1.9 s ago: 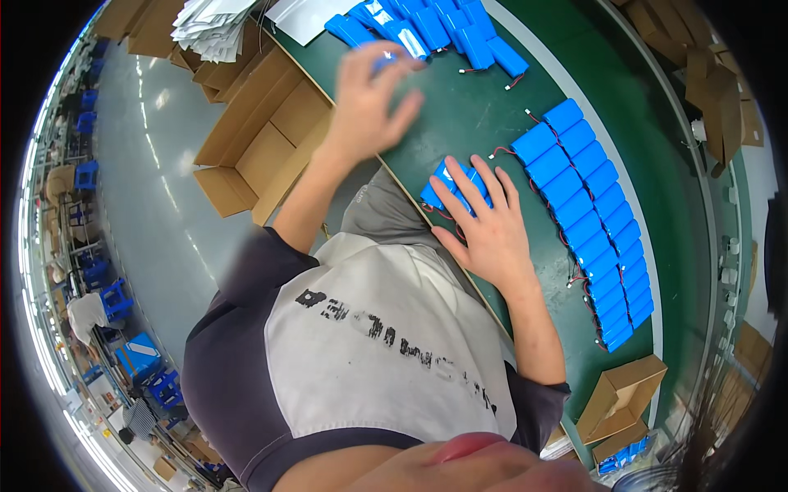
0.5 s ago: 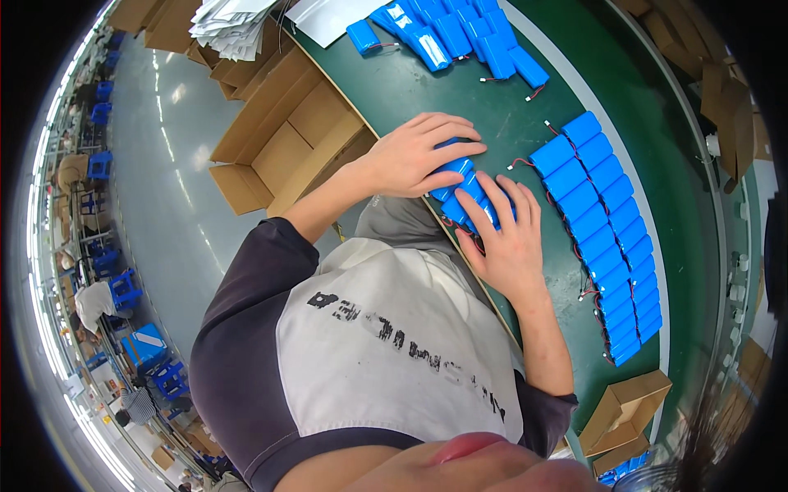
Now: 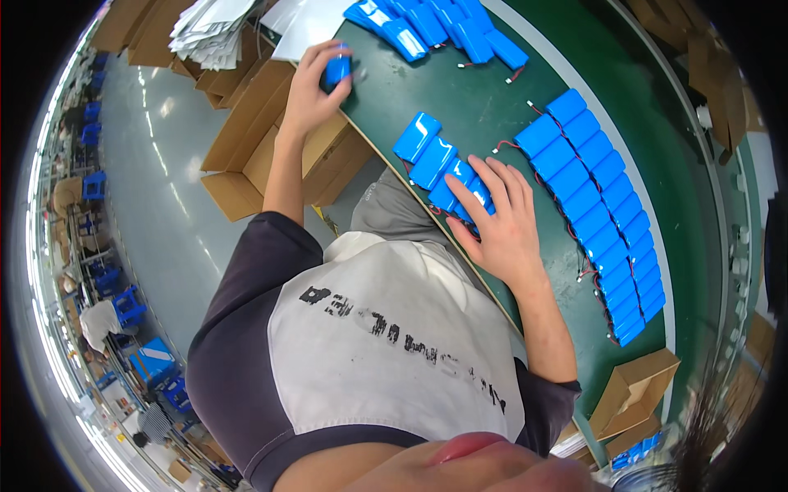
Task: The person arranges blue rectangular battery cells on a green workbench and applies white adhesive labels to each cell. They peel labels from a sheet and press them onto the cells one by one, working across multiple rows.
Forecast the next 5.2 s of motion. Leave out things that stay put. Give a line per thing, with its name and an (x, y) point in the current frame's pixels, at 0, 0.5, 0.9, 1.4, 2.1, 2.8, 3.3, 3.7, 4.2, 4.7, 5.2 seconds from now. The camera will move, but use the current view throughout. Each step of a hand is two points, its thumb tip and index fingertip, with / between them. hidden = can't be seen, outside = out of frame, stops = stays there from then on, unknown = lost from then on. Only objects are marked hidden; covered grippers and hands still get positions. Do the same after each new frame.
blue battery pack: (474, 203) (472, 202) (520, 274) (589, 341) (595, 344) (601, 348) stops
blue battery pack: (452, 184) (451, 187) (504, 260) (577, 330) (595, 330) stops
blue battery pack: (433, 162) (434, 167) (486, 243) (565, 318) (588, 314) stops
blue battery pack: (417, 137) (424, 141) hidden hidden (581, 296) stops
blue battery pack: (337, 70) (409, 133) (476, 181) (570, 262) (575, 277) stops
blue battery pack: (506, 50) (506, 50) (506, 50) (506, 50) (506, 50) (439, 127) (430, 177) (440, 180) (492, 214) (482, 211) (520, 225)
blue battery pack: hidden hidden hidden hidden hidden hidden hidden hidden (457, 170) (447, 205) (485, 206)
blue battery pack: hidden hidden hidden hidden hidden hidden (490, 40) (475, 63) (472, 116) (477, 120) (477, 120)
left hand: (347, 77)/(353, 53) (421, 189)/(457, 141) (471, 256)/(519, 222) (554, 326)/(599, 314) (580, 246)/(614, 223) (446, 150)/(472, 131) (462, 73)/(467, 38) (474, 92)/(488, 70) (438, 198)/(478, 179) (447, 225)/(489, 199) (474, 204)/(511, 170)
right hand: (455, 221)/(450, 181) (452, 220)/(462, 172) (486, 283)/(519, 243) (560, 336)/(598, 318) (569, 347)/(611, 322) (474, 262)/(482, 238) (417, 210)/(413, 172) (424, 211)/(420, 180) (468, 231)/(485, 199) (461, 226)/(478, 190) (490, 240)/(496, 202)

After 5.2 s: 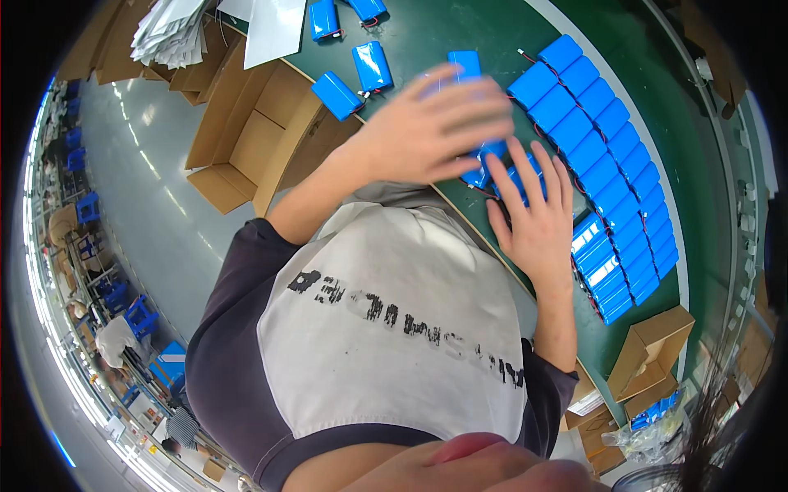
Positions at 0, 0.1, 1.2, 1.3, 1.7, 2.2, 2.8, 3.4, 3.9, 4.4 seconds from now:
blue battery pack: (523, 182) (514, 177) (556, 186) hidden hidden hidden hidden (554, 197) hidden hidden
blue battery pack: (484, 164) (477, 159) (538, 173) (536, 177) hidden hidden hidden (543, 177) hidden hidden
blue battery pack: (436, 86) (435, 104) (504, 137) (500, 136) hidden hidden hidden (487, 104) stops
blue battery pack: (464, 68) (467, 79) (520, 154) (518, 156) hidden hidden hidden (506, 131) stops
blue battery pack: (336, 95) (336, 95) (336, 95) (336, 95) (336, 95) hidden hidden (327, 169) (465, 138) (551, 32)
blue battery pack: (372, 66) (372, 66) (372, 66) (372, 66) (372, 66) (372, 66) (372, 66) (372, 66) (372, 66) (444, 44)
left hand: (471, 162)/(508, 123) (466, 124)/(484, 75) (491, 170)/(563, 129) (492, 170)/(565, 128) (364, 170)/(366, 174) (399, 155)/(399, 155) (403, 154)/(400, 156) (353, 210)/(343, 211) (402, 144)/(430, 120) (454, 80)/(480, 40)
right hand: (493, 200)/(496, 159) (474, 196)/(469, 154) (506, 175)/(525, 129) (506, 174)/(527, 128) (431, 207)/(409, 172) (410, 200)/(396, 163) (420, 212)/(402, 187) (364, 196)/(352, 166) (470, 138)/(447, 89) (562, 19)/(554, 11)

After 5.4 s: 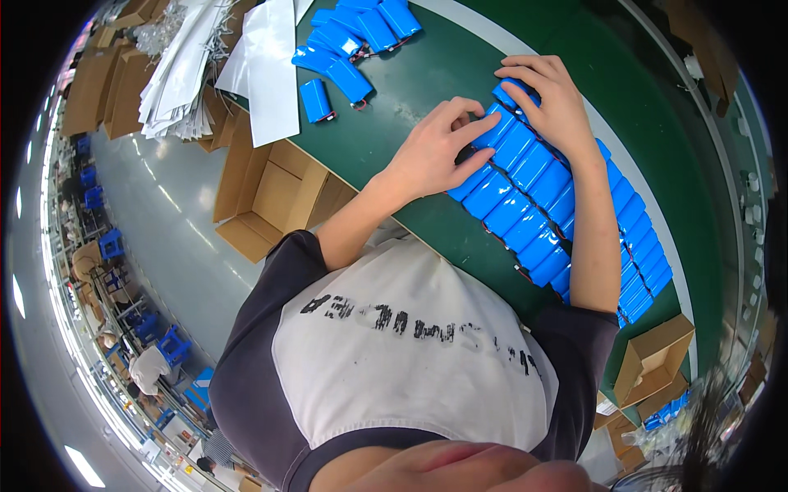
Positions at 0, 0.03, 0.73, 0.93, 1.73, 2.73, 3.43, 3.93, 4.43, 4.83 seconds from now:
blue battery pack: (316, 101) (316, 101) (316, 101) (316, 101) (316, 101) (316, 101) (316, 101) (316, 101) (316, 101) (379, 146)
blue battery pack: (350, 81) (350, 81) (349, 82) (379, 112) (393, 140) (393, 140) (393, 140) (393, 140) (393, 140) (405, 152)
blue battery pack: (377, 31) (377, 31) (377, 31) (374, 35) (463, 77) (489, 72) (505, 95) hidden hidden hidden
blue battery pack: hidden hidden hidden hidden (423, 76) (471, 56) stops
blue battery pack: hidden hidden hidden hidden (381, 60) (371, 53) (453, 109) (467, 111) stops
blue battery pack: hidden hidden hidden hidden (352, 61) (344, 55) (427, 96) (446, 96) stops
left hand: (485, 156)/(498, 124) (484, 158)/(497, 123) (390, 96)/(369, 64) (407, 119)/(392, 81) (411, 103)/(407, 69) (377, 71)/(359, 38) (430, 128)/(456, 101) (425, 130)/(434, 92) (345, 129)/(341, 101) (398, 172)/(412, 141)
right hand: (509, 86)/(505, 74) (509, 87)/(505, 74) (449, 76)/(433, 43) (399, 52)/(379, 21) (439, 90)/(430, 53) (471, 58)/(465, 40) stops

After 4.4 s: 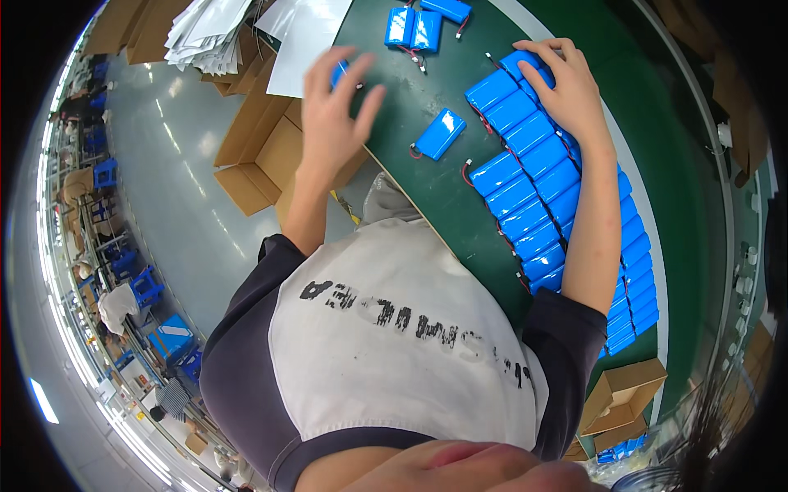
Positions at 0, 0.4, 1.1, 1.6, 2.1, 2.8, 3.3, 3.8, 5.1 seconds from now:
blue battery pack: (342, 75) (416, 122) (470, 136) (460, 128) (460, 128) (459, 129) (441, 106) stops
blue battery pack: (440, 134) (441, 134) (485, 154) (458, 128) stops
blue battery pack: (426, 31) (426, 31) (426, 31) (430, 51) (476, 70) (476, 73) hidden hidden hidden
blue battery pack: (400, 27) (400, 27) (400, 27) (410, 37) (467, 42) (507, 43) (500, 39) hidden hidden
blue battery pack: outside outside outside outside outside outside outside hidden (587, 372)
blue battery pack: outside outside outside outside outside outside outside (416, 20) (483, 25)
blue battery pack: outside outside outside outside outside outside outside (397, 12) (449, 24)
left hand: (382, 96)/(387, 67) (424, 153)/(449, 125) (474, 166)/(498, 133) (427, 74)/(443, 47) (465, 91)/(489, 54) (434, 135)/(460, 121) outside (419, 29)/(428, 3) (462, 40)/(488, 7)
right hand: (524, 65)/(518, 46) (524, 65)/(518, 45) (524, 64)/(518, 45) (483, 34)/(452, 12) (493, 32)/(486, 18) (499, 42)/(497, 27) (491, 27)/(487, 5) outside (596, 361)/(604, 362)

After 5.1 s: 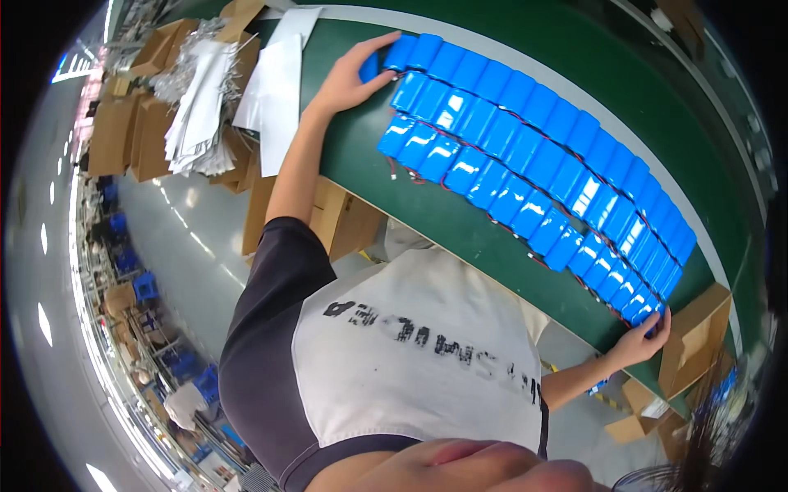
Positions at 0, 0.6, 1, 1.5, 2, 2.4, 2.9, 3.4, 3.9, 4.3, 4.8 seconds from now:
blue battery pack: (649, 325) (653, 319) (652, 312) stops
blue battery pack: (399, 53) (373, 83) (381, 85) (391, 82) (382, 82) stops
blue battery pack: (369, 68) (346, 95) (349, 130) (361, 146) stops
white label sheets: (280, 105) (280, 105) (280, 105) (280, 105) (267, 100) (266, 81) (463, 150) (499, 135) (515, 148) (513, 155) (482, 121)
left hand: (391, 75)/(394, 36) (364, 105)/(378, 69) (366, 133)/(356, 89) (396, 111)/(397, 59) (328, 85)/(306, 61) (278, 119)/(269, 125) (420, 142)/(444, 141) (452, 145)/(462, 139) (478, 168)/(492, 158) (465, 159)/(487, 153) (447, 129)/(475, 122)
right hand: (657, 312)/(666, 309) (660, 309)/(669, 304) (662, 312)/(670, 308) (662, 306)/(670, 303) (672, 323)/(677, 317) (612, 237)/(614, 219) (516, 145)/(488, 103) (531, 132)/(560, 107) (560, 117)/(581, 100) (570, 119)/(585, 105) (503, 147)/(498, 144)

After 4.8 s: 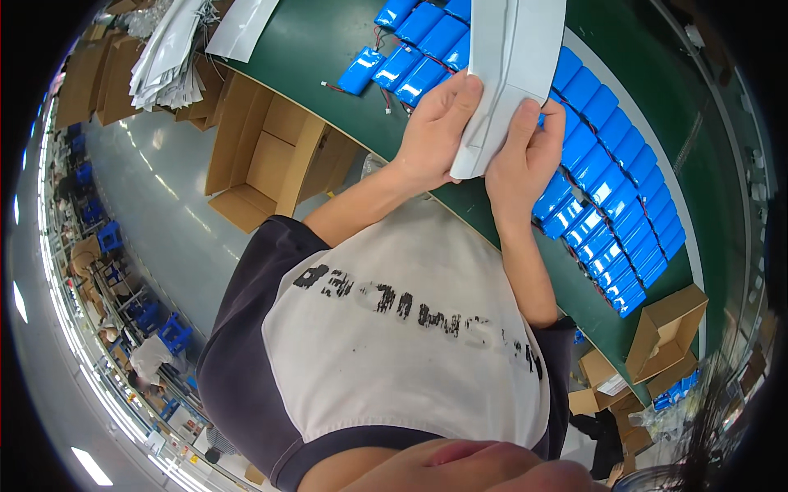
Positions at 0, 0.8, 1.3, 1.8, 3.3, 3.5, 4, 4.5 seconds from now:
white label sheets: (511, 68) (404, 80) (375, 83) (357, 85) (251, 32) stops
strip of white labels: hidden hidden hidden hidden (474, 44) (464, 32) (484, 22) (490, 11)
small white label: hidden hidden hidden hidden outside (413, 3) (406, 10) (402, 10)
small white label: hidden hidden hidden hidden (445, 12) (433, 11) outside outside
left hand: (466, 68)/(493, 69) (417, 48)/(447, 50) (393, 47)/(415, 43) (362, 57)/(369, 36) outside outside (397, 2)/outside (404, 10)/outside
right hand: (526, 100)/(516, 97) (454, 123)/(477, 85) (396, 141)/(403, 75) (386, 149)/(387, 77) (468, 3)/(459, 0) outside/(436, 2) outside outside

